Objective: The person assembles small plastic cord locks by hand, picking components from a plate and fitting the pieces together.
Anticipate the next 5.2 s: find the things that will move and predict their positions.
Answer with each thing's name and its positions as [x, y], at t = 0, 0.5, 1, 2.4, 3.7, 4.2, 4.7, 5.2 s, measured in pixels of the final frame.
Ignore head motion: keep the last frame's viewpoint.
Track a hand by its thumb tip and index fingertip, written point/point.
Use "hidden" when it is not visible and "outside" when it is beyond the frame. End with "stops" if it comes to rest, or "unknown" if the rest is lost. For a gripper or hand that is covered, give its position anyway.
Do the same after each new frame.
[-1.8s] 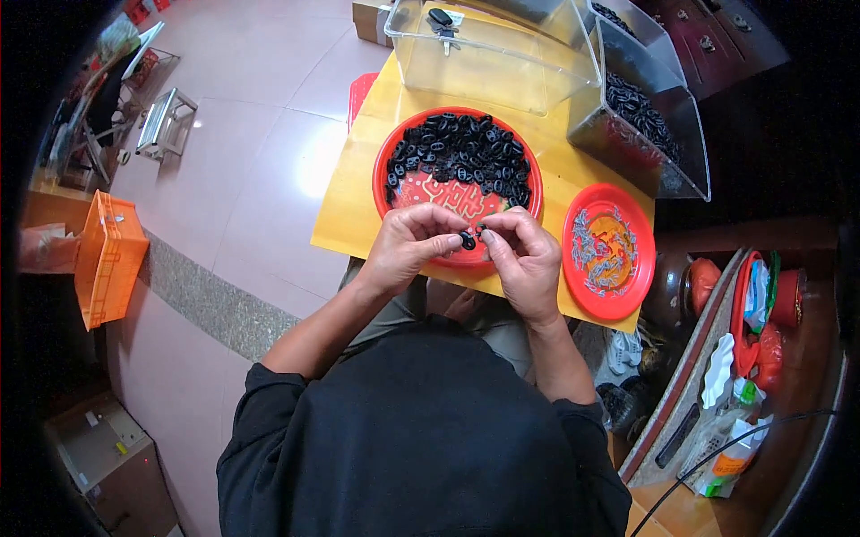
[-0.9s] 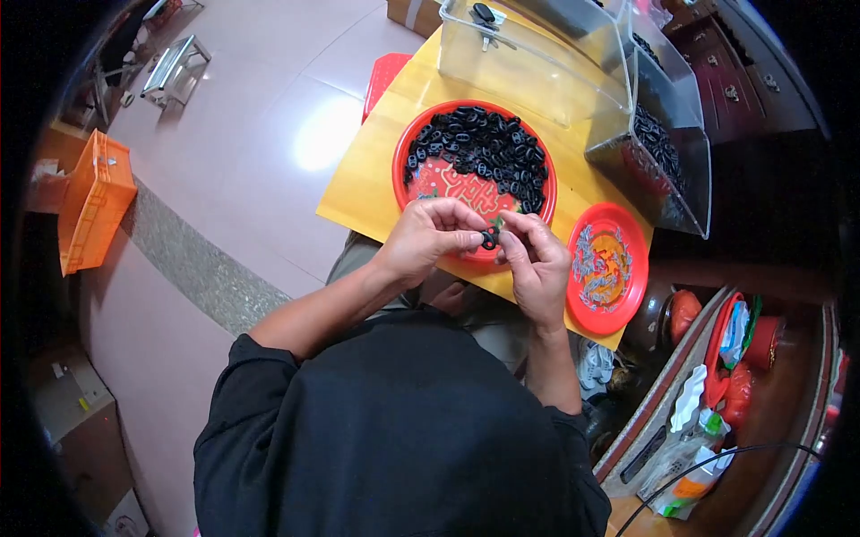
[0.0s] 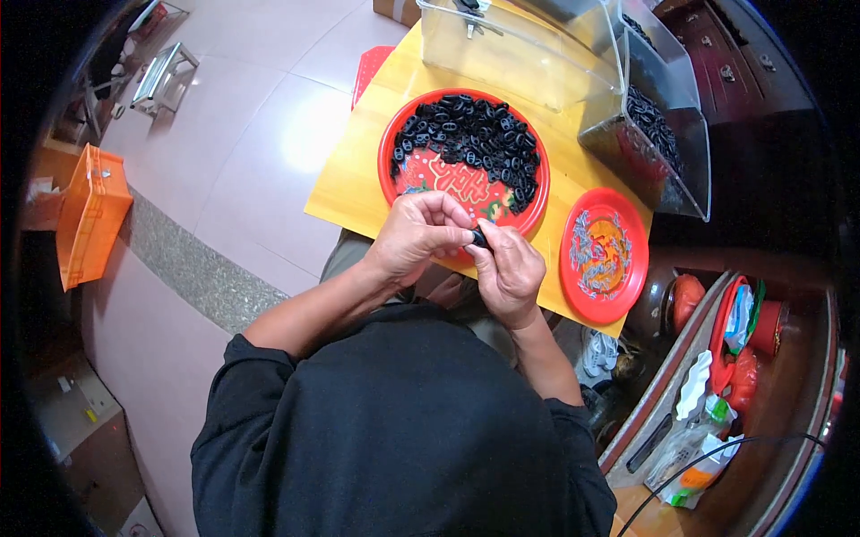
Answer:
black oval cord lock housing: [480, 239] [635, 185] hidden hidden hidden hidden hidden hidden
small black cord lock plunger: hidden hidden hidden [515, 205] [487, 213] [477, 215] [486, 222] [485, 224]
left hand: [469, 233]/[465, 223] [460, 221]/[453, 216] [418, 207]/[411, 208] [464, 220]/[463, 211] [475, 210]/[477, 215] [471, 218]/[468, 221] [478, 219]/[474, 228] [478, 227]/[472, 235]
right hand: [474, 247]/[484, 223] [626, 188]/[637, 175] [634, 144]/[643, 136] [520, 211]/[519, 205] [495, 212]/[494, 214] [483, 216]/[485, 223] [495, 220]/[493, 224] [489, 225]/[486, 234]

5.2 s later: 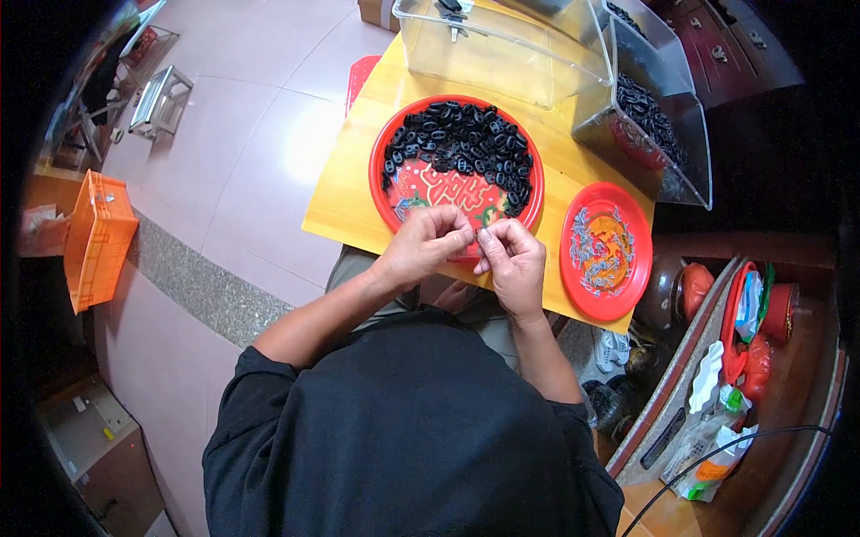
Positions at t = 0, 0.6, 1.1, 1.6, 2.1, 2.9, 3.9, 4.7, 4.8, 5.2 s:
small black cord lock plunger: [480, 230] [511, 224] [521, 228] [519, 224] [507, 228] [499, 229] [489, 242] hidden hidden hidden
black oval cord lock housing: hidden hidden hidden [481, 201] [479, 222] [482, 222] [484, 234] [484, 237] stops
left hand: [473, 234]/[468, 242] [461, 194]/[457, 193] [464, 153]/[464, 149] [475, 199]/[479, 192] [470, 225]/[475, 214] [470, 226]/[477, 215] [476, 233]/[484, 220] [479, 236]/[476, 210] [479, 235]/[475, 211] [474, 239]/[468, 214]
right hand: [484, 230]/[482, 240] [514, 222]/[512, 231] [526, 226]/[522, 233] [524, 221]/[520, 225] [518, 225]/[517, 226] [505, 227]/[507, 231] [489, 245]/[495, 224] [486, 248]/[491, 224] [487, 246]/[492, 223] [478, 249]/[483, 223]

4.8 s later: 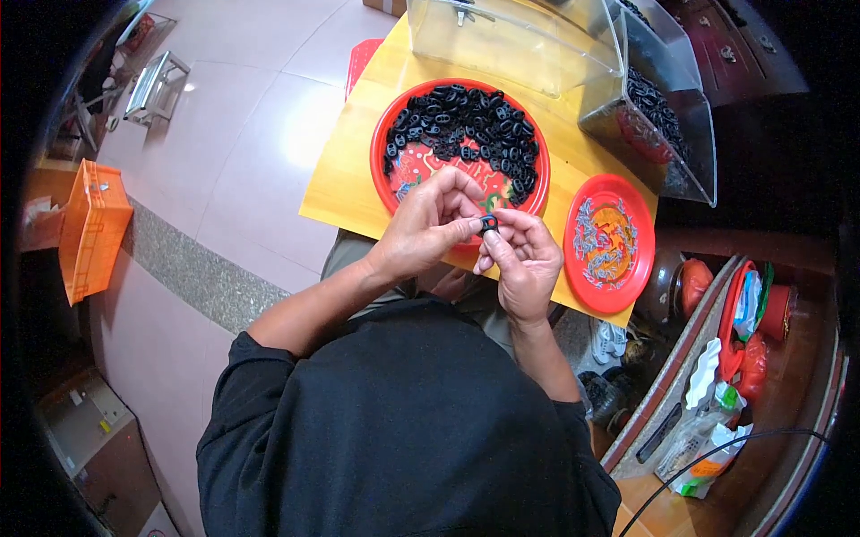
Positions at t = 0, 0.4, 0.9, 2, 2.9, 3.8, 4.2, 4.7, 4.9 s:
black oval cord lock housing: [488, 223] [482, 227] [481, 240] [670, 114] hidden hidden hidden hidden hidden
left hand: [483, 223]/[479, 198] [478, 226]/[473, 200] [480, 234]/[475, 210] [437, 213]/[436, 201] [434, 205]/[432, 204] [446, 185]/[429, 182] [456, 190]/[450, 183] [485, 217]/[482, 210] [485, 219]/[487, 210]
right hand: [491, 234]/[497, 211] [482, 237]/[487, 211] [472, 252]/[481, 225] [663, 117]/[670, 104] [483, 165]/[491, 161] [497, 171]/[499, 169] [504, 164]/[506, 168] [519, 183]/[515, 178] [518, 191]/[512, 179]

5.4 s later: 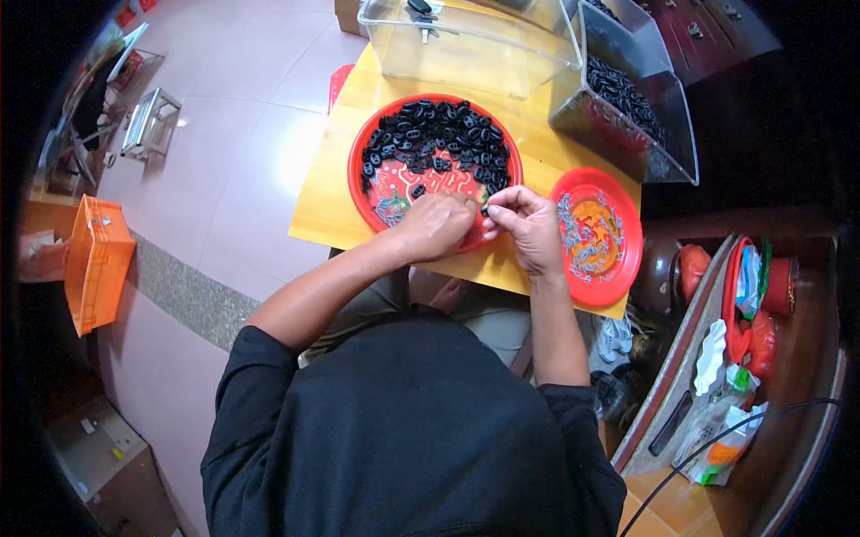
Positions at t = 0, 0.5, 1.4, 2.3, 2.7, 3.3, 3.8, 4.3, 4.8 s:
small black cord lock plunger: [485, 211] [487, 203] [500, 204] [483, 210] [473, 209] [468, 218] [460, 217] [470, 217] [477, 215]
left hand: [461, 227]/[460, 215] [457, 211]/[455, 205] [458, 224]/[455, 217] [466, 217]/[464, 209] [462, 215]/[463, 214] [460, 220]/[457, 221] [449, 218]/[449, 218] [387, 192]/[389, 189] [419, 191]/[412, 181]
right hand: [493, 206]/[491, 202] [492, 205]/[489, 199] [503, 207]/[501, 203] [488, 214]/[486, 212] [478, 214]/[479, 214] [470, 222]/[472, 224] [461, 222]/[462, 225] [472, 220]/[473, 221] [479, 219]/[479, 219]

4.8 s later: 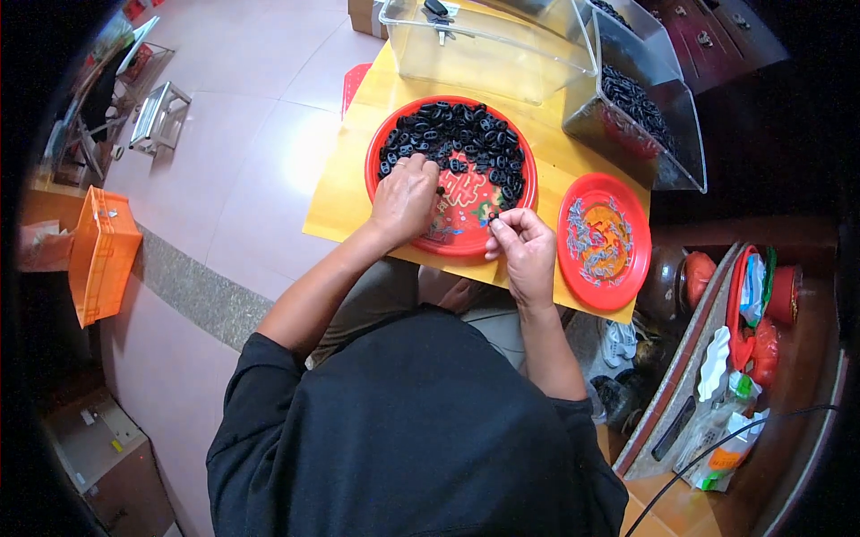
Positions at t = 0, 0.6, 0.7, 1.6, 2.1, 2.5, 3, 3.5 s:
black oval cord lock housing: [439, 189] [467, 205] [468, 206] [471, 217] [468, 247] [464, 266] [484, 245] hidden
left hand: [435, 192]/[429, 181] [462, 209]/[466, 204] [462, 210]/[466, 206] [468, 224]/[467, 224] [464, 248]/[457, 252] [458, 267]/[451, 270] [459, 264]/[452, 264] [428, 229]/[422, 227]
right hand: [496, 222]/[495, 222] [496, 213]/[497, 217] [495, 214]/[496, 218] [482, 223]/[483, 227] [477, 255]/[470, 226] [466, 275]/[461, 252] [495, 250]/[493, 235] [668, 115]/[676, 102]

